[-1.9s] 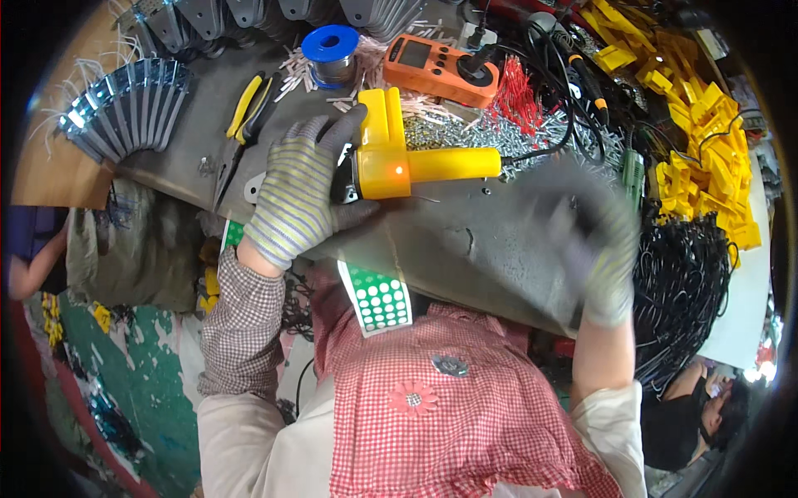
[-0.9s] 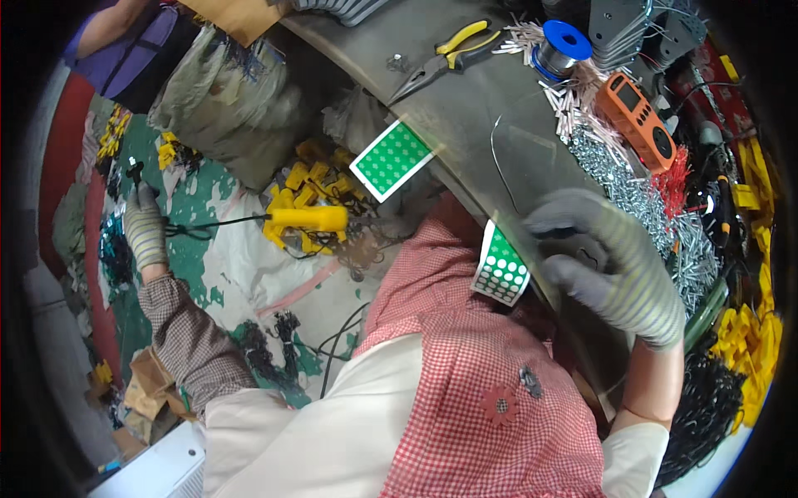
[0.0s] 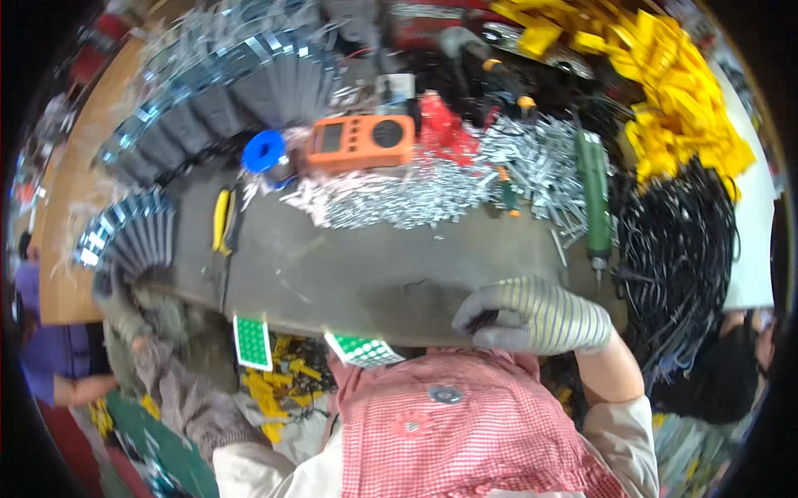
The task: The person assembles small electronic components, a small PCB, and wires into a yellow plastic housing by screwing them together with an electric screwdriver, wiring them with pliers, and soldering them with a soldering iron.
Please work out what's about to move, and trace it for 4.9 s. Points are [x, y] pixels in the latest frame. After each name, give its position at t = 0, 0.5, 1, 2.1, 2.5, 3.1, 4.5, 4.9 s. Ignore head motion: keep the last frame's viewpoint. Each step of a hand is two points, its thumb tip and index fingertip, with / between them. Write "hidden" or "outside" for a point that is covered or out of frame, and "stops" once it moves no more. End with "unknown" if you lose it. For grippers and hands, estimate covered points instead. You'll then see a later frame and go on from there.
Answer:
perforated metal heating plate with white wires: hidden [416, 291] [419, 298] [431, 300] [429, 297] [416, 297] stops
black gasket: hidden hidden [572, 183] [444, 303] [444, 304] [455, 296] hidden hidden
yellow plastic housing half: hidden hidden hidden hidden hidden [637, 156] [459, 225] [454, 230]
long silver screws: hidden hidden hidden hidden hidden hidden [562, 198] [532, 211]
left hand: [118, 265]/[117, 264] [381, 326]/[388, 277] [459, 308]/[466, 253] [455, 318]/[465, 264] [453, 321]/[465, 255] [441, 298]/[456, 233] [401, 219]/[411, 222] [396, 237]/[399, 238]
right hand: [483, 340]/[470, 322] [522, 109]/[521, 94] [545, 188]/[558, 175] [636, 176]/[631, 162] [649, 121]/[647, 119] [646, 155]/[645, 148] [569, 221]/[565, 208] [529, 216]/[544, 152]

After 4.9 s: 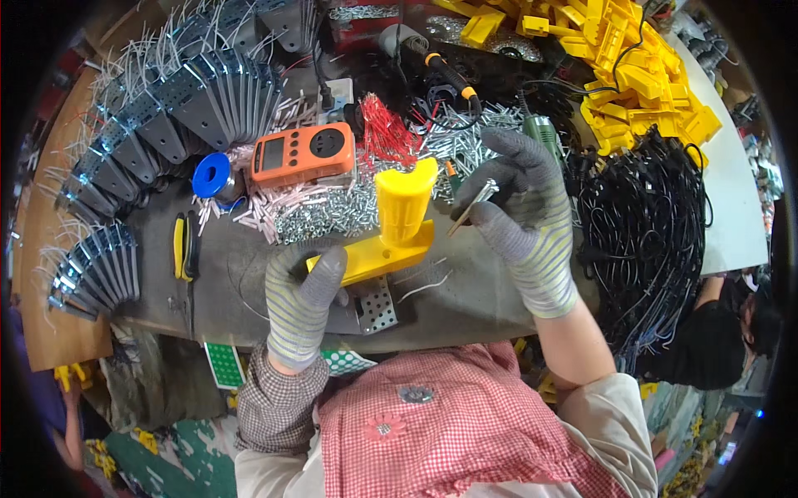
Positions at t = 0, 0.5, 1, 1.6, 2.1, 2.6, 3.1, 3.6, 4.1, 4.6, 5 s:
perforated metal heating plate with white wires: [364, 308] [364, 308] [364, 308] [364, 308] [378, 304] [372, 306] [366, 301] [373, 303] [368, 305] [341, 310] [341, 310]
yellow plastic housing half: [397, 234] [388, 231] [387, 225] [402, 260] [442, 279] [417, 276] [403, 279] [415, 279] [407, 279] stops
long silver screws: [474, 205] [426, 216] [395, 238] hidden hidden hidden hidden hidden hidden hidden hidden
green electric screwdriver: [544, 143] [544, 143] [544, 143] [544, 143] [544, 143] [544, 143] [544, 143] [582, 172] [527, 222] [523, 227] [519, 229]
left hand: [337, 252]/[343, 250] [341, 256]/[340, 255] [359, 260]/[355, 250] [306, 234]/[319, 236] [405, 324]/[398, 239] [402, 333]/[390, 247] [399, 328]/[395, 222] [404, 321]/[403, 225] [400, 322]/[404, 227] [285, 251]/[278, 240] [340, 285]/[337, 279]
right hand: [471, 211]/[479, 142] [434, 235]/[445, 168] [405, 255]/[401, 236] [458, 268]/[425, 270] [488, 287]/[469, 269] [460, 290]/[440, 272] [456, 286]/[450, 257] [578, 196]/[575, 165] [589, 197]/[557, 182] [589, 204]/[561, 184] [585, 207]/[560, 188]

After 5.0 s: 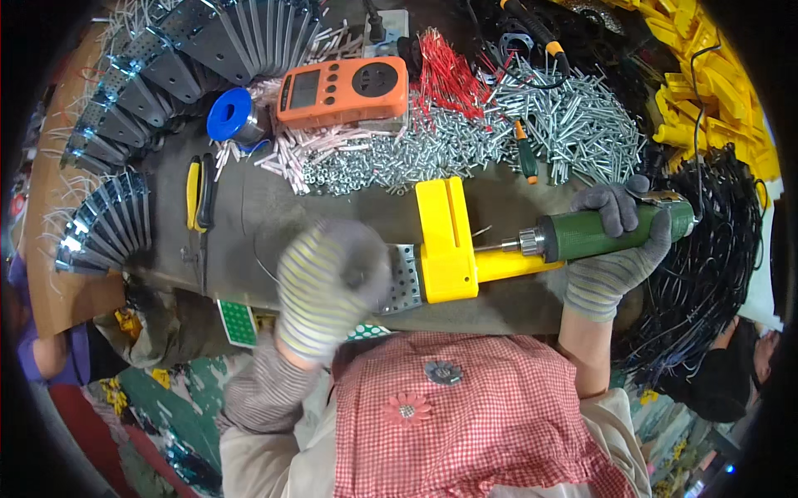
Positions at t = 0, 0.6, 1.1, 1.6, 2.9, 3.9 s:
perforated metal heating plate with white wires: [393, 279] [381, 278] [387, 281] [391, 282] [367, 272] [381, 262]
green electric screwdriver: [603, 232] [602, 231] [602, 231] [601, 231] [634, 270] [606, 274]
left hand: [374, 254]/[371, 247] [408, 269]/[398, 263] [401, 271]/[399, 253] [403, 273]/[398, 254] [313, 197]/[302, 188] [405, 301]/[398, 299]
right hand: [668, 218]/[645, 187] [670, 222]/[647, 194] [673, 221]/[648, 192] [674, 221]/[647, 195] [703, 281]/[691, 241] [672, 270]/[653, 248]

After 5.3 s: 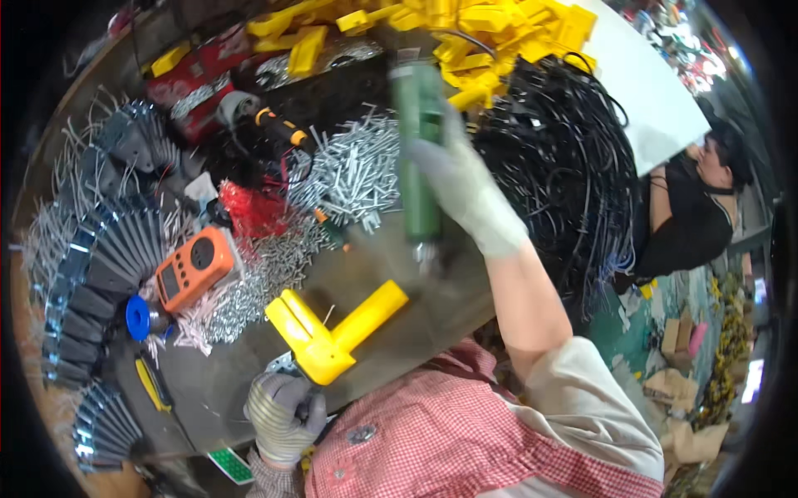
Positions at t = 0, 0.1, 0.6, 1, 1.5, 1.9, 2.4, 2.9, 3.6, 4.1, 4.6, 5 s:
perforated metal heating plate with white wires: [282, 369] [286, 363] [287, 365] [294, 377] [272, 395] [254, 396] stops
yellow plastic housing half: [327, 341] [327, 341] [327, 341] [327, 341] [328, 362] [322, 375] stops
green electric screwdriver: [420, 162] [396, 113] [435, 169] stops
black power cord: hidden hidden [624, 119] [638, 67] [409, 116] [384, 176] [397, 163] [383, 184] [373, 227] [368, 228] stops
left hand: [318, 398]/[311, 390] [317, 399]/[309, 387] [317, 396]/[307, 385] [295, 402]/[265, 368] [286, 408]/[279, 386] [196, 359]/[180, 335] [215, 367]/[206, 350] [225, 358]/[221, 348] [225, 360]/[221, 350] [228, 356]/[224, 346] [279, 358]/[270, 349] [298, 361]/[286, 350]
right hand: [432, 154]/[420, 117] [401, 137]/[419, 84] [619, 106]/[625, 106] [618, 27]/[610, 29] [405, 86]/[394, 86] [427, 187]/[409, 139] [475, 205]/[459, 152] [464, 181]/[435, 163] [412, 322]/[381, 310] [320, 339]/[320, 327] [316, 348]/[310, 338] [317, 353]/[314, 343]

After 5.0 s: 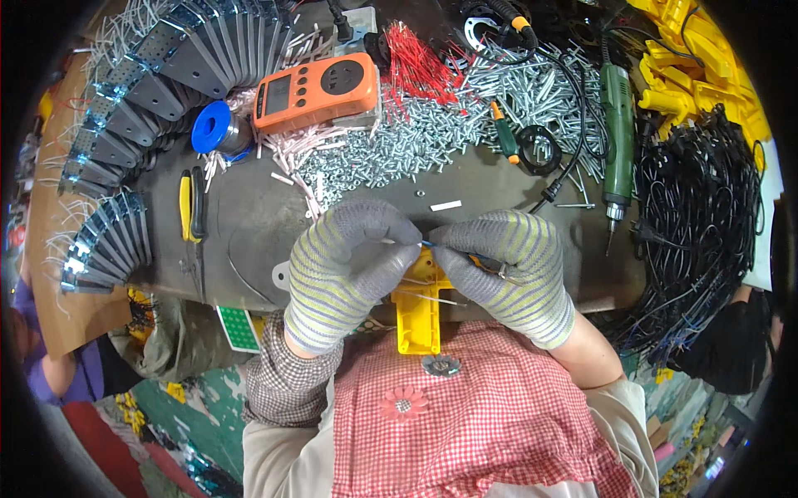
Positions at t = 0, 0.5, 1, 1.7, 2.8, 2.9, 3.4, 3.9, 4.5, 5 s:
white insulating sleeve: [414, 245] hidden hidden [451, 250] [490, 297] [506, 314] [496, 310] [470, 291] [467, 300] hidden
white insulating sleeve: [446, 205] [446, 205] [446, 205] [446, 205] [432, 204] [430, 204] [422, 257] [419, 252] [441, 266] [461, 275]
left hand: [406, 253]/[402, 234] [418, 265]/[410, 245] [420, 271]/[418, 253] [457, 268]/[453, 249] [448, 191]/[450, 182] [417, 210]/[424, 194] [420, 269]/[419, 245] [428, 266]/[429, 249] [455, 289]/[449, 271] [439, 283]/[439, 185]
right hand: [442, 255]/[441, 242] [448, 265]/[450, 247] [452, 272]/[446, 239] [490, 267]/[484, 203] [490, 268]/[485, 254] [480, 266]/[472, 256] [459, 268]/[456, 259] [470, 263]/[464, 242] [478, 282]/[478, 242] [491, 276]/[482, 264]

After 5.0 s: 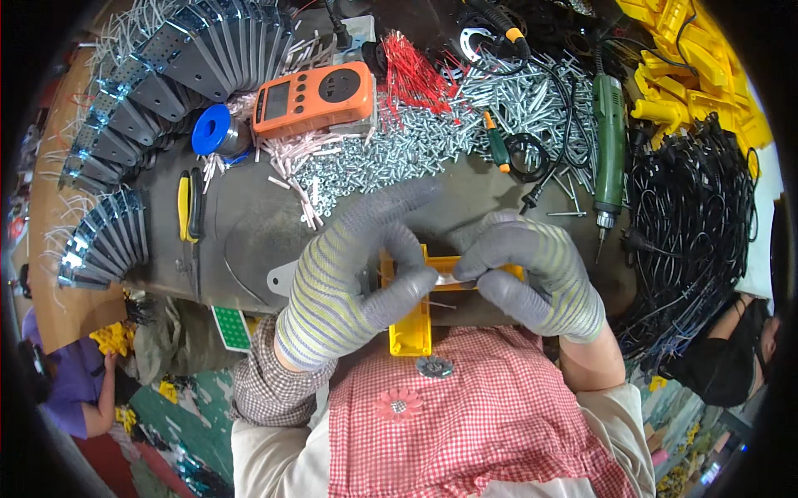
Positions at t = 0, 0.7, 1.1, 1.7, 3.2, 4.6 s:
black power cord: [561, 154] [565, 140] [570, 143] [561, 144] [534, 167] [524, 164]
white insulating sleeve: [446, 279] [500, 220] [503, 217] hidden hidden hidden
indicator light with red wires: hidden hidden hidden [447, 161] [422, 298] [389, 291]
left hand: [426, 286]/[426, 192] [363, 195]/[365, 184] [400, 110]/[405, 104] [397, 142]/[397, 128] [396, 284]/[384, 276] [406, 281]/[395, 271]
right hand: [475, 280]/[467, 268] [502, 198]/[485, 191] [507, 203]/[490, 195] [433, 200]/[438, 192] [438, 285]/[437, 259] [443, 280]/[444, 265]

